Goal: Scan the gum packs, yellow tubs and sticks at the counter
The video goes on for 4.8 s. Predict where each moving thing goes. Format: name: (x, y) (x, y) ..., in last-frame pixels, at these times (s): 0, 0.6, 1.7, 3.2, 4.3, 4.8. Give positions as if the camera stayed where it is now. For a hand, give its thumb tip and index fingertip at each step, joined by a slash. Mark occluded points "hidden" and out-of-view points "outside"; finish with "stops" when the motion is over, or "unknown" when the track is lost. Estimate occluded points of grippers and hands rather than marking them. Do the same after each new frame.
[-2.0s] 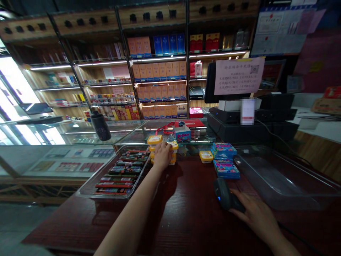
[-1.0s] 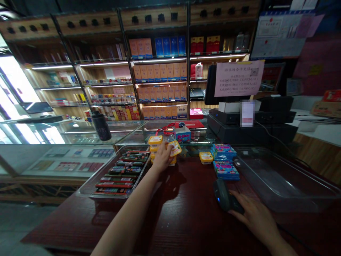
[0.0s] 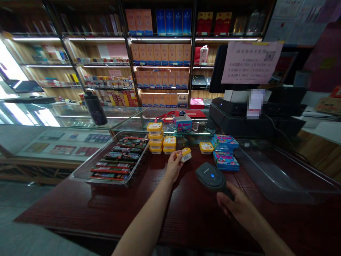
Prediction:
black handheld barcode scanner: (213, 179) (214, 180) (217, 184) (219, 186) (218, 176) (218, 177)
small yellow tub: (185, 154) (185, 155) (206, 139) stops
small yellow tub: (169, 142) (169, 142) (169, 142) (171, 141) (186, 153) (186, 154)
left hand: (181, 153)/(181, 152) (184, 155)/(181, 153) (209, 146)/(202, 135) (168, 148)/(166, 145) (181, 157)/(177, 152) (182, 156)/(177, 152)
right hand: (214, 192)/(214, 191) (216, 193)/(214, 185) (222, 198)/(222, 179) (224, 196)/(223, 180) (222, 187)/(224, 197) (220, 188)/(218, 188)

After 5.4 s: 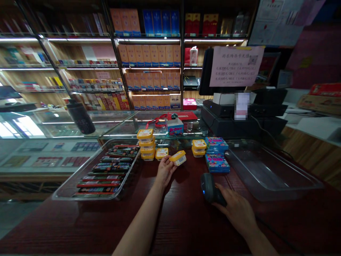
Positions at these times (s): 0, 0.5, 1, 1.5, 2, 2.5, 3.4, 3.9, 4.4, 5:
small yellow tub: (178, 158) (196, 136) (200, 137) stops
small yellow tub: (162, 153) (162, 153) (162, 153) (162, 153) (163, 154) (166, 154) (169, 157) (174, 159) (174, 159) (177, 156)
left hand: (174, 161)/(170, 158) (192, 143)/(192, 138) (194, 144)/(197, 139) (191, 148)/(192, 141) (162, 163)/(164, 156) (166, 162)/(167, 161) (170, 163)/(167, 160) (173, 160)/(169, 161) (174, 161)/(169, 161) (177, 160)/(171, 158)
right hand: (214, 200)/(215, 185) (213, 200)/(215, 184) (215, 200)/(215, 184) (214, 200)/(215, 184) (216, 202)/(216, 186) (217, 202)/(216, 185) (217, 201)/(217, 186) (213, 206)/(211, 200) (213, 209)/(212, 205) (214, 199)/(215, 184)

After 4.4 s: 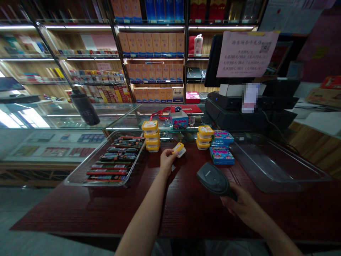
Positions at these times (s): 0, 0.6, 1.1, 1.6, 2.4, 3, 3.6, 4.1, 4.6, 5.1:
black handheld barcode scanner: (215, 181) (214, 179) (213, 180) (214, 179) (216, 180) (216, 182) (216, 182) (217, 174) (210, 177) (208, 176)
small yellow tub: (179, 150) (182, 147) (206, 118) (206, 122) stops
small yellow tub: (150, 126) (150, 126) (150, 126) (150, 126) (150, 126) (150, 127) (174, 145) (180, 147) (180, 150) (181, 150)
left hand: (179, 152)/(174, 152) (183, 151)/(176, 150) (206, 123)/(200, 120) (206, 125)/(203, 122) (190, 137)/(191, 128) (158, 130)/(151, 124) (180, 145)/(173, 142) (177, 147)/(178, 145) (182, 150)/(178, 147) (182, 150)/(176, 146)
right hand: (219, 197)/(217, 194) (218, 189)/(219, 175) (216, 190)/(219, 175) (217, 190)/(219, 174) (220, 190)/(220, 176) (220, 194)/(220, 179) (220, 192)/(219, 179) (219, 185)/(218, 176) (211, 190)/(208, 182) (209, 188)/(206, 183)

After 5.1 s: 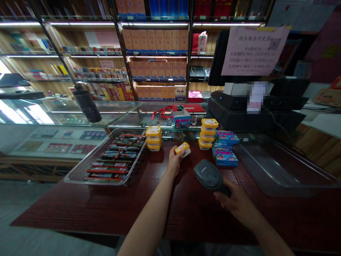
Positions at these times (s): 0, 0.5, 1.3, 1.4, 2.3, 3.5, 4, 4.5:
black handheld barcode scanner: (210, 178) (215, 182) (217, 182) (218, 183) (216, 184) (212, 177) (215, 180) (215, 183)
small yellow tub: (183, 150) (193, 153) (207, 151) (208, 154) stops
small yellow tub: (153, 132) (153, 132) (153, 132) (153, 132) (153, 132) hidden hidden (205, 143)
left hand: (184, 150)/(178, 146) (198, 159)/(189, 147) (209, 160)/(199, 142) (201, 157)/(195, 142) (156, 139)/(156, 130) unknown
right hand: (211, 190)/(208, 185) (219, 193)/(219, 178) (220, 192)/(222, 176) (221, 194)/(222, 177) (221, 196)/(221, 180) (214, 190)/(213, 188) (218, 192)/(219, 176) (218, 193)/(221, 177)

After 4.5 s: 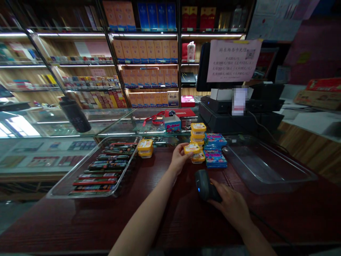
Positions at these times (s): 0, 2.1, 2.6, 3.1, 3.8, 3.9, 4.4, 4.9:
black handheld barcode scanner: (205, 187) (207, 188) (207, 188) (202, 180) (207, 179) (206, 179) (207, 185) (208, 185)
small yellow tub: (192, 149) (198, 152) stops
small yellow tub: (145, 145) (146, 146) (164, 152) (172, 156) (172, 157) (172, 157) (182, 147) (198, 144)
left hand: (193, 154)/(188, 145) (145, 149)/(146, 147) (160, 152)/(159, 150) (168, 158)/(167, 152) (169, 158)/(168, 152) (169, 159)/(167, 154) (183, 153)/(176, 148) (200, 152)/(192, 142)
right hand: (209, 197)/(211, 181) (212, 199)/(212, 183) (212, 199)/(212, 183) (204, 193)/(204, 195) (210, 186)/(207, 193) (209, 189)/(209, 196) (210, 194)/(211, 180) (210, 195)/(212, 181)

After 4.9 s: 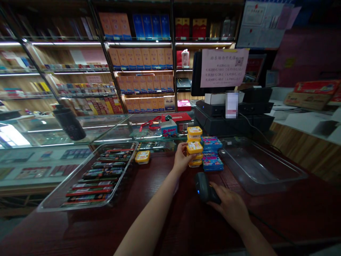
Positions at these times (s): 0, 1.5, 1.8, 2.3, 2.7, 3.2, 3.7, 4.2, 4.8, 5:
black handheld barcode scanner: (205, 188) (206, 191) (206, 190) (207, 191) (202, 192) (194, 192) (195, 193) (203, 190) stops
small yellow tub: (143, 157) (144, 157) (144, 158) (151, 161) (168, 163) (167, 164) (168, 164) (178, 149) (195, 139) (195, 140)
left hand: (197, 155)/(189, 146) (153, 160)/(150, 154) (150, 162)/(152, 160) (157, 164)/(152, 156) (165, 157)/(167, 158) (168, 160)/(165, 158) (168, 160)/(165, 158) (181, 148)/(174, 143) (197, 146)/(188, 134) (192, 148)/(187, 143)
right hand: (208, 199)/(210, 184) (211, 201)/(211, 186) (211, 201)/(210, 186) (210, 201)/(210, 186) (206, 203)/(205, 186) (196, 207)/(194, 197) (198, 208)/(196, 195) (206, 200)/(207, 185) stops

